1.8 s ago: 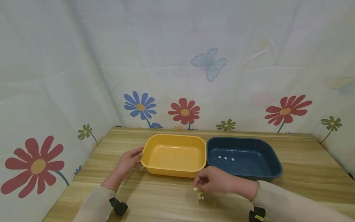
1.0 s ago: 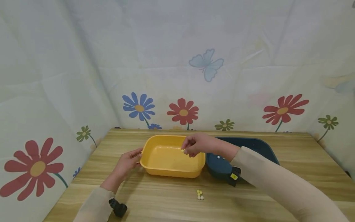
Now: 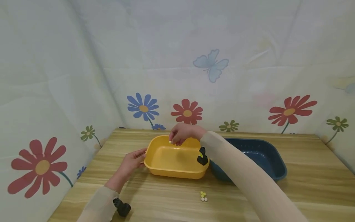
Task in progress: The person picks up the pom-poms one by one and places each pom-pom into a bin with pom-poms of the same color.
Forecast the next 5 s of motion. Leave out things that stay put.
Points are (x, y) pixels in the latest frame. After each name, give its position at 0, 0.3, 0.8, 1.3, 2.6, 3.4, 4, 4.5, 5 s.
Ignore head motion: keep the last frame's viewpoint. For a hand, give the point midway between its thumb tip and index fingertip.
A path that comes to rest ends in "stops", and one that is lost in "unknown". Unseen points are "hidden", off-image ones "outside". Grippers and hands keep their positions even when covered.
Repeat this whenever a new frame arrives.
small yellow pom-pom: (170, 142) (170, 147) (170, 153) (171, 157) stops
right hand: (168, 142) (167, 146) (168, 152) (168, 156) (183, 143) (202, 193) (203, 199) stops

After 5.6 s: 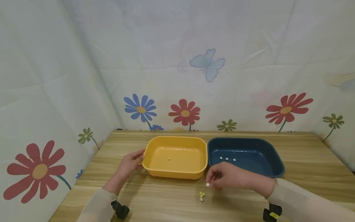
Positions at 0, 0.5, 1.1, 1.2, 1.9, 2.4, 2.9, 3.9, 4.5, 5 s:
small white pom-pom: (207, 184) (217, 153) (228, 139) (230, 140) (237, 151) (239, 157) stops
right hand: (205, 183) (214, 154) (224, 140) (226, 140) (232, 150) (235, 155) (237, 158) (238, 154) (227, 147) (214, 170)

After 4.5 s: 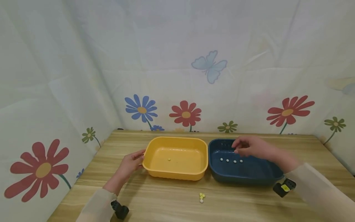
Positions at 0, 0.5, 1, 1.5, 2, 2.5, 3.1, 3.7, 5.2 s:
small white pom-pom: (201, 201) (201, 201) (201, 201) (201, 201) (202, 200) (203, 201) (202, 199) (207, 183) (235, 151)
right hand: (228, 149) (215, 171) (203, 190) (200, 199) (199, 199) (199, 198) (200, 198) (204, 182) (231, 150)

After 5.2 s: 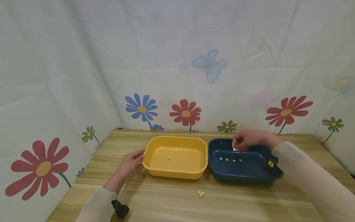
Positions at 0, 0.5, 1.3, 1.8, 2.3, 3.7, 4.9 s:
small white pom-pom: (234, 150) (241, 153) (245, 159) stops
right hand: (230, 149) (236, 152) (240, 157) (242, 159) (242, 159) (202, 188) (197, 195)

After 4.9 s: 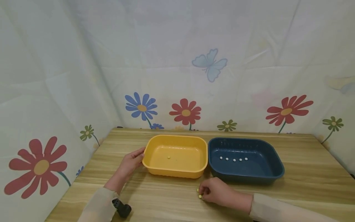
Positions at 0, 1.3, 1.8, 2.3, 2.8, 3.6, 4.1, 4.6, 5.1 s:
small yellow pom-pom: (200, 197) (191, 159) (179, 140) (169, 137) (166, 145) (167, 156) stops
right hand: (198, 195) (188, 159) (177, 141) (167, 137) (165, 144) (167, 152) (167, 154) (167, 140) (182, 148)

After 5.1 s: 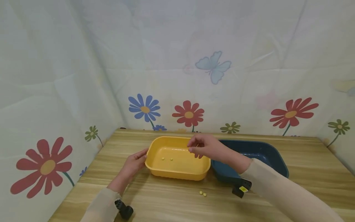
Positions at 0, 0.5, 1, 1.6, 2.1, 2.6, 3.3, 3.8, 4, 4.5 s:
small yellow pom-pom: (205, 195) (205, 195) (205, 195) (205, 194) (205, 195) (202, 188) (189, 159) (179, 147) (176, 147) (169, 146)
right hand: (185, 149) (196, 176) (201, 191) (202, 194) (202, 195) (200, 187) (187, 159) (177, 148) (174, 147) (167, 146)

